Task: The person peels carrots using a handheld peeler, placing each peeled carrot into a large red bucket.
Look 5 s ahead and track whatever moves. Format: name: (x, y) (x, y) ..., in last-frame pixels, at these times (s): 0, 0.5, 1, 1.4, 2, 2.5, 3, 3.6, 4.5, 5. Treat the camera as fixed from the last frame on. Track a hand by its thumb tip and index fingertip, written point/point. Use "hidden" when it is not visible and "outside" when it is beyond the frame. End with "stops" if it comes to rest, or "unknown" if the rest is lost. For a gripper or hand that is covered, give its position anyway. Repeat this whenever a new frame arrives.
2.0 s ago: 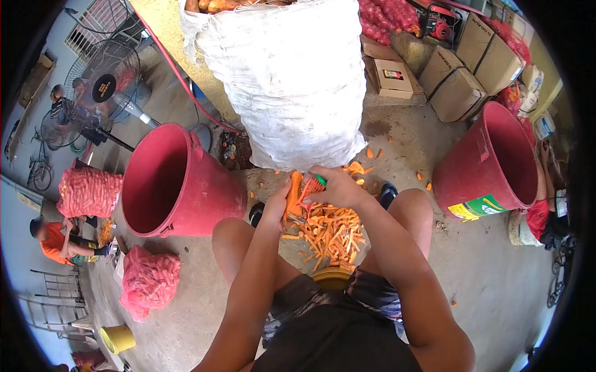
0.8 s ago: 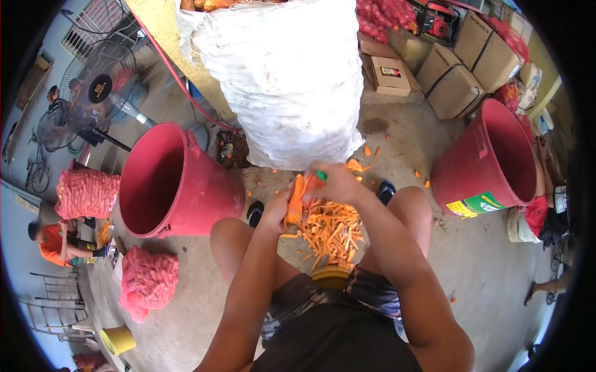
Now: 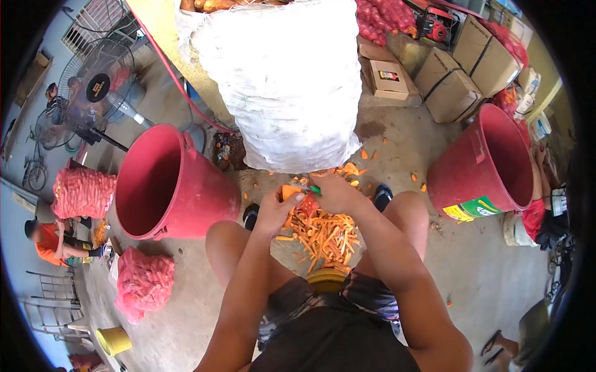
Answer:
orange plastic peeler: (308, 204) (335, 209) (330, 201) (326, 193) (237, 172) (243, 178) (257, 177) (262, 176) stops
green-handled knife: (311, 189) (328, 187) (324, 182) (330, 174) (311, 181) (294, 200) (285, 182) (287, 184) hidden hidden
tapered carrot: (291, 193) (295, 200) (291, 196) (158, 170) hidden hidden hidden hidden hidden hidden
left hand: (300, 194)/(300, 190) (308, 210)/(295, 195) (305, 202)/(285, 191) (152, 183)/(174, 152) (242, 169)/(254, 170) (239, 167)/(256, 174) (242, 169)/(259, 171) (247, 170)/(266, 169) stops
right hand: (314, 195)/(312, 186) (336, 200)/(336, 194) (332, 191)/(333, 184) (331, 180)/(331, 174) (307, 176)/(308, 174) (281, 185)/(281, 188) (283, 179)/(284, 180) (286, 179)/(285, 178) (281, 188)/(281, 186) (286, 181)/(286, 177)

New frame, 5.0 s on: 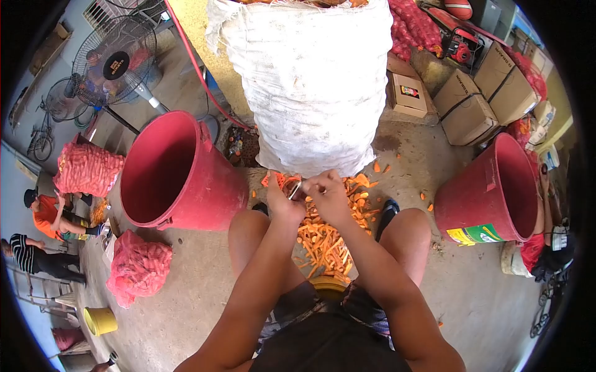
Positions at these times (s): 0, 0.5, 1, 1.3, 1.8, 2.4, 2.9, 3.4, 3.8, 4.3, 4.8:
orange plastic peeler: (281, 180) (279, 171) (355, 128) (385, 131) (371, 152) (327, 192) (331, 207) (324, 191) (342, 170) (335, 175) (336, 176)
green-handled knife: hidden (348, 189) (396, 153) (414, 139) (388, 147) (333, 176) (333, 189) (341, 174) (360, 160) (354, 165) (352, 163)
short carrot: outside outside outside outside outside (306, 176) (298, 183) (307, 197) (304, 199) (303, 199) (305, 203)
left hand: (270, 172)/(286, 175) (287, 161)/(293, 171) (339, 134)/(338, 122) (393, 74)/(393, 58) outside (313, 173)/(309, 177) (303, 186)/(302, 174) (306, 183)/(313, 179) (301, 187)/(310, 185) (299, 187)/(309, 188) (303, 188)/(314, 192)
right hand: (306, 188)/(306, 185) (342, 168)/(334, 167) (390, 132)/(378, 131) (397, 140)/(401, 125) (386, 154)/(384, 142) (335, 184)/(333, 176) (333, 201)/(331, 192) (324, 195)/(332, 180) (340, 175)/(350, 163) (335, 180)/(347, 165) (336, 181)/(347, 165)

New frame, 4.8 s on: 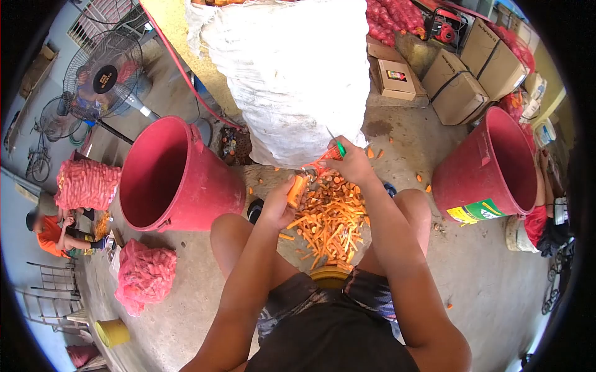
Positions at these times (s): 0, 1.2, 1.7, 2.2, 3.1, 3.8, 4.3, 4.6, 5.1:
orange plastic peeler: (323, 161) (317, 167) (318, 165) (314, 173) (313, 181) (319, 172) (319, 175) (323, 172) (301, 197)
green-handled knife: (338, 146) (332, 155) (335, 152) (329, 160) (323, 168) (334, 161) (330, 162) (334, 156) (302, 189)
short carrot: (296, 191) (297, 191) (296, 192) (297, 191) (296, 192) (297, 195) (299, 196) (291, 191) (289, 181)
left hand: (292, 175)/(303, 178) (292, 176)/(304, 175) (293, 176)/(305, 174) (292, 174)/(306, 173) (291, 174)/(306, 173) (293, 178)/(306, 181) (298, 176)/(314, 180) (278, 170)/(295, 171) (274, 167)/(287, 175)
right hand: (324, 165)/(334, 149) (314, 175)/(318, 156) (319, 168)/(327, 152) (314, 183)/(318, 163) (313, 189)/(317, 166) (320, 177)/(326, 155) (320, 183)/(324, 162) (330, 169)/(333, 154) (311, 194)/(311, 179)

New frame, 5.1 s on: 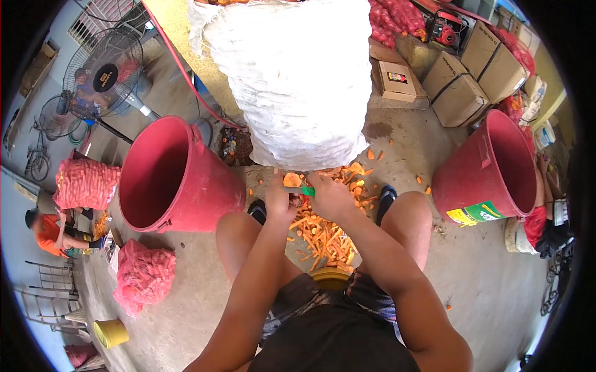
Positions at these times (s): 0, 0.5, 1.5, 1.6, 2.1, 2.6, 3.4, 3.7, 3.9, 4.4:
orange plastic peeler: (304, 199) (323, 192) (356, 180) (358, 179) (348, 176) (320, 193) (324, 207) (326, 212) (318, 200) (298, 197)
green-handled knife: (304, 191) (334, 176) (353, 162) (354, 161) (353, 158) (328, 176) (317, 181) (322, 185) (321, 178) (313, 175)
long carrot: hidden hidden outside outside (275, 37) (279, 155) (299, 179) (282, 178) (290, 181) (285, 172)
left hand: (277, 169)/(290, 176) (279, 171)/(287, 181) outside outside (287, 48)/(277, 32) (286, 160)/(276, 147) (305, 186)/(294, 177) (290, 185)/(280, 172) (290, 188)/(291, 176) (288, 175)/(278, 170)
right hand: (314, 196)/(314, 180) (342, 189)/(344, 185) (363, 167)/(357, 163) (363, 165)/(358, 162) (356, 165)/(352, 160) (329, 179)/(330, 174) (323, 194)/(329, 191) (331, 197)/(331, 197) (328, 190)/(328, 187) (310, 186)/(311, 185)

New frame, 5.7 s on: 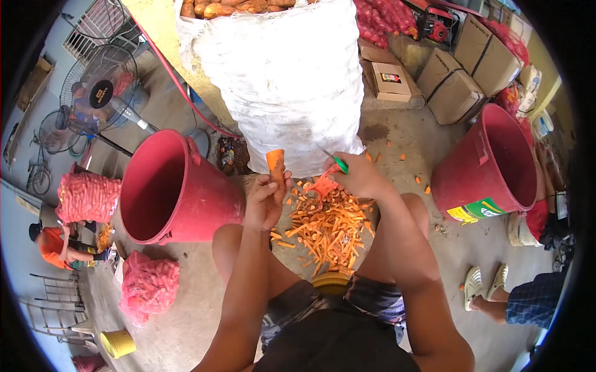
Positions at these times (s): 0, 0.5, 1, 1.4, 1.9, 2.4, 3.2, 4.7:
orange plastic peeler: (325, 183) (330, 168) (326, 176) (323, 178) (324, 186) (324, 164) (327, 160) (325, 159)
green-handled knife: (338, 163) (347, 152) (341, 161) (341, 162) (337, 167) (341, 150) (341, 152) (342, 147)
long carrot: (277, 171) (299, 185) (308, 201) (304, 196) (307, 193) (293, 191) (297, 185) (292, 185)
left hand: (275, 184)/(270, 168) (304, 198)/(296, 170) (306, 229)/(306, 175) (303, 214)/(303, 175) (313, 216)/(299, 175) (292, 211)/(291, 171) (290, 204)/(299, 167) (291, 208)/(289, 165)
right hand: (335, 176)/(333, 167) (327, 173)/(333, 159) (325, 182)/(331, 169) (323, 184)/(330, 170) (322, 195)/(324, 176) (319, 172)/(325, 158) (317, 173)/(324, 154) (320, 166)/(327, 151)

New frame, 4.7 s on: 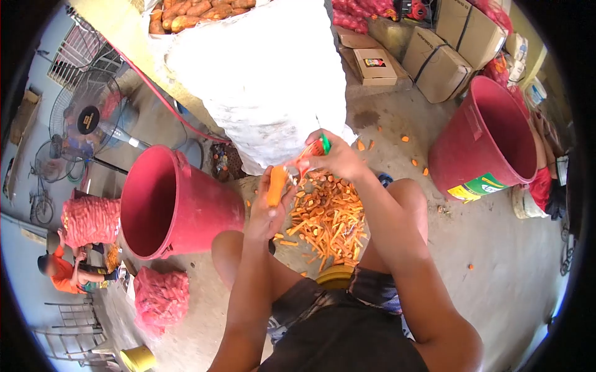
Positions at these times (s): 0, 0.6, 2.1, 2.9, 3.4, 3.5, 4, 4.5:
orange plastic peeler: (308, 155) (296, 172) (315, 151) (299, 188) (304, 191) (304, 192) hidden hidden
green-handled knife: (324, 140) (311, 156) (333, 139) (305, 175) (313, 167) (312, 167) (300, 170) (297, 172)
left hand: (276, 210)/(273, 166) (268, 200)/(270, 164) (280, 216)/(281, 171) (275, 184)/(285, 186) (260, 181)/(276, 179) (261, 181)/(276, 177) (263, 185)/(273, 171) (256, 177)/(281, 167)
right hand: (304, 162)/(310, 146) (292, 180)/(295, 159) (312, 160)/(319, 144) (310, 180)/(305, 172) (315, 179)/(311, 174) (313, 180)/(310, 175) (307, 178)/(312, 168) (284, 204)/(303, 181)

